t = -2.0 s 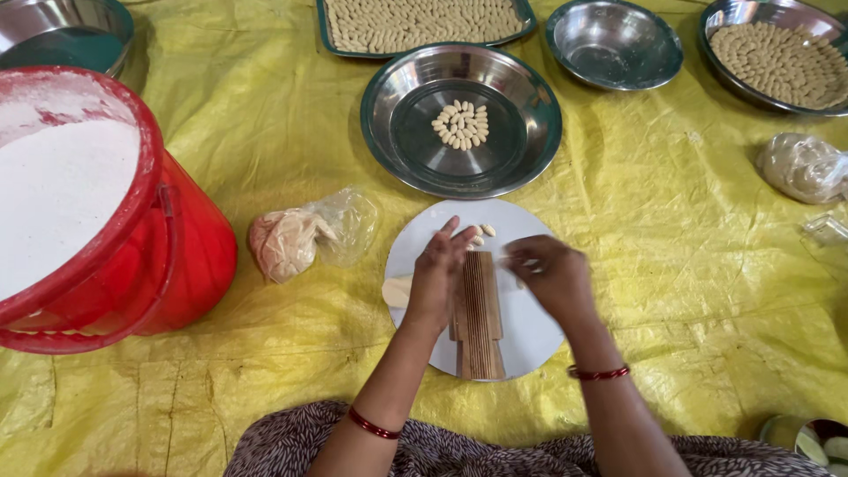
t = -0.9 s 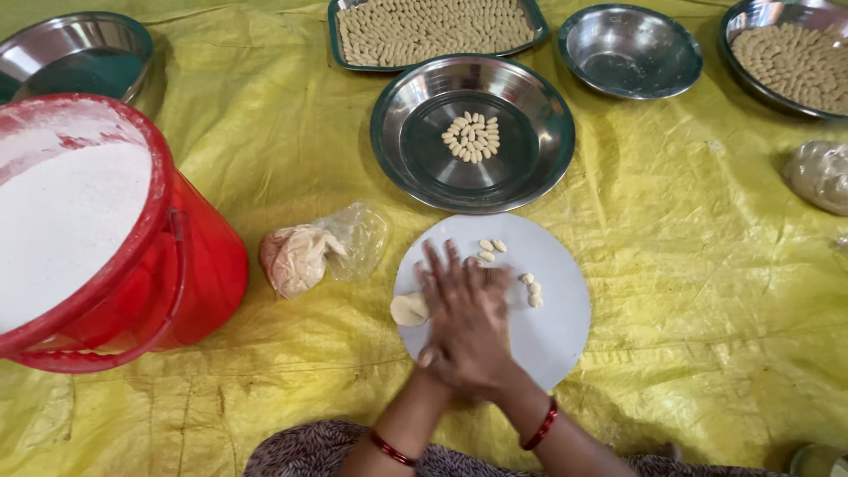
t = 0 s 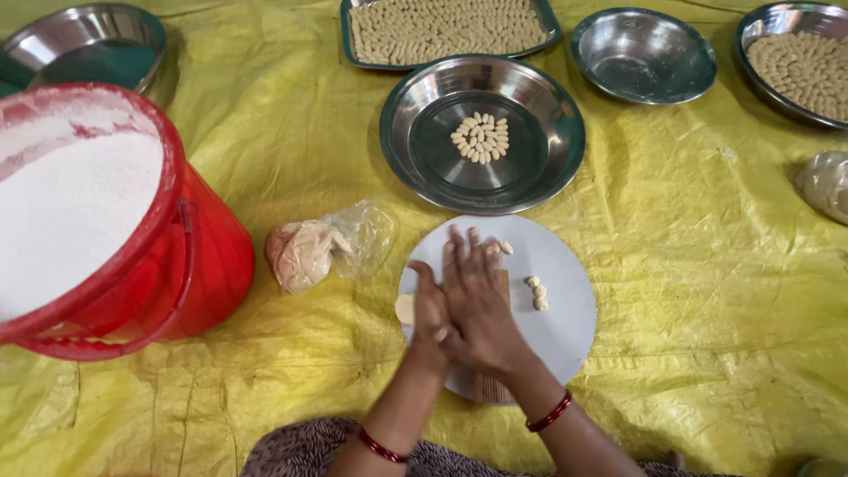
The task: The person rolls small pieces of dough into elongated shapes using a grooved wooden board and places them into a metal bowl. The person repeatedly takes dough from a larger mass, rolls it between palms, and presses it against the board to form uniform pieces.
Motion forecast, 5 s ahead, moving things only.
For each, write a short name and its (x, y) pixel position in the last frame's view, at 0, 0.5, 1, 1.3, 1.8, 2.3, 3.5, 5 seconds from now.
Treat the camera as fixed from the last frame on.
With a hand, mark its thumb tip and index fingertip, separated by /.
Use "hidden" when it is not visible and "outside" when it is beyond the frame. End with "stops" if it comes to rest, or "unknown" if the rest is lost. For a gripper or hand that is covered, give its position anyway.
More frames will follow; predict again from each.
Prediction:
small dough piece: hidden hidden hidden (451, 309) (503, 275) (490, 309) (527, 259) (527, 259)
left hand: (418, 267)/(467, 241) (438, 265)/(495, 251) (440, 260)/(499, 267) (404, 252)/(472, 232) (482, 279)/(464, 245) (476, 322)/(473, 251) (480, 335)/(476, 254) (445, 272)/(494, 255)
right hand: (425, 325)/(442, 248) (431, 329)/(447, 247) (486, 305)/(445, 248) (460, 313)/(453, 284) (498, 282)/(500, 270) (490, 313)/(497, 292) (537, 268)/(547, 257) (420, 339)/(423, 264)

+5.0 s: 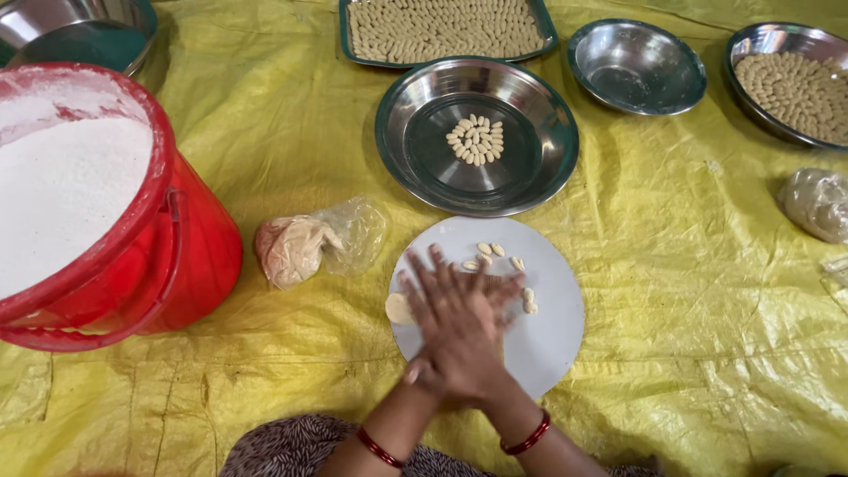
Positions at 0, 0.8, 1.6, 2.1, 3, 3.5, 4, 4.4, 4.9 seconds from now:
small dough piece: hidden (468, 321) (483, 275) (486, 298) (482, 306) (484, 287) (491, 267) hidden hidden
left hand: (435, 273)/(484, 258) (423, 264)/(487, 265) (479, 281)/(474, 263) (469, 314)/(464, 262) (472, 333)/(466, 257) (476, 334)/(461, 254) (483, 297)/(463, 248) (446, 262)/(493, 255) (516, 329)/(506, 274)
right hand: (409, 339)/(415, 265) (512, 299)/(449, 234) (490, 263)/(488, 253) (490, 303)/(490, 294) (478, 303)/(492, 266) (493, 290)/(508, 263) (516, 289)/(520, 282) (448, 312)/(437, 270) (427, 320)/(428, 249)

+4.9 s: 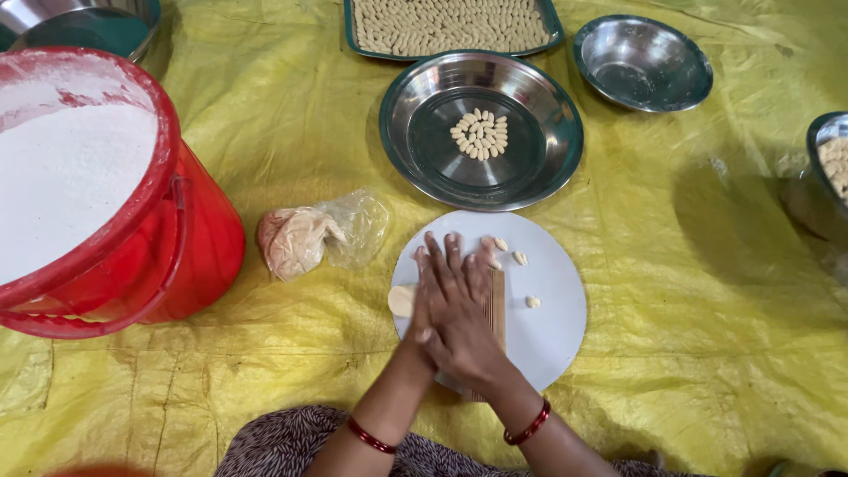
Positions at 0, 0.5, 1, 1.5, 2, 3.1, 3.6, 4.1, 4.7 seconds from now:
small dough piece: hidden hidden hidden (457, 321) (472, 284) (486, 289) (495, 267) stops
left hand: (517, 324)/(508, 269) (445, 260)/(480, 249) (431, 266)/(506, 262) (417, 256)/(486, 252) (425, 239)/(450, 227) (472, 335)/(476, 246) (470, 335)/(474, 254) (484, 273)/(481, 258) (441, 262)/(481, 245)
right hand: (429, 313)/(431, 242) (443, 305)/(448, 232) (407, 337)/(416, 252) (476, 283)/(462, 257) (472, 295)/(473, 276) (490, 280)/(505, 258) (523, 278)/(538, 270) (526, 309)/(536, 295) (433, 309)/(439, 240)

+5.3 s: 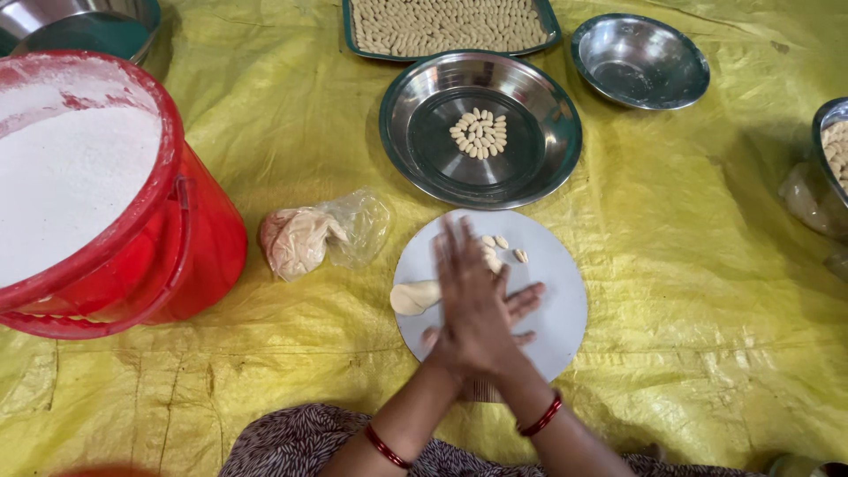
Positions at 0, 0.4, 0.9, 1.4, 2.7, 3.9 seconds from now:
small dough piece: hidden hidden (461, 321) (450, 296) (487, 282) (511, 169)
left hand: (455, 265)/(504, 254) (438, 258)/(498, 245) (420, 255)/(490, 254) (385, 238)/(434, 220) (479, 330)/(466, 242) (476, 336)/(468, 254)
right hand: (418, 321)/(435, 239) (413, 322)/(426, 243) (475, 284)/(435, 236) (455, 298)/(456, 285) (499, 272)/(512, 255) (508, 171)/(514, 163)

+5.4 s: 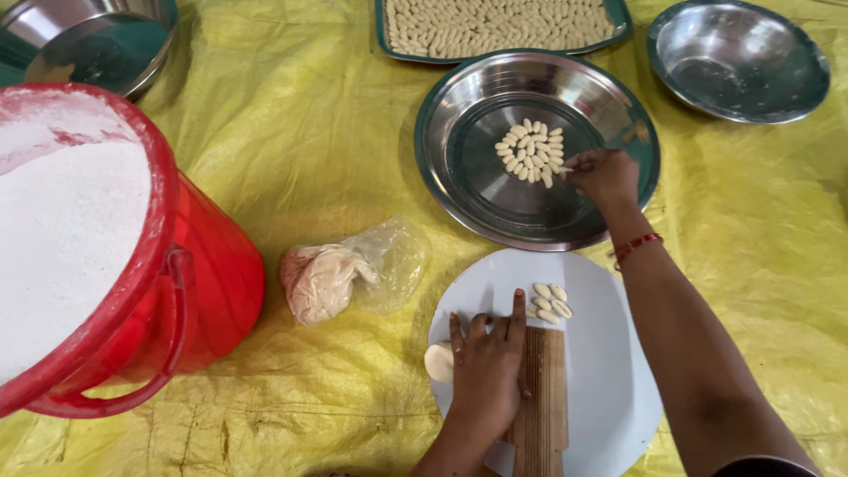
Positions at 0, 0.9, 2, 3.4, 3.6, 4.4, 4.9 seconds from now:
small dough piece: (562, 170) (547, 179) (543, 185) stops
small dough piece: hidden (561, 291) (561, 291) (562, 292) (579, 240) (566, 174) (556, 179)
left hand: (521, 390)/(515, 294) (520, 386)/(519, 294) (528, 388)/(522, 291) (527, 390)/(520, 293) (526, 390)/(520, 291) (526, 382)/(521, 291) (477, 277)/(474, 260)
right hand: (562, 176)/(569, 168) (551, 177)/(560, 173) (571, 177)/(570, 171) (565, 297)/(565, 282) (582, 241)/(578, 223) (565, 172)/(568, 165) (537, 279)/(544, 272)

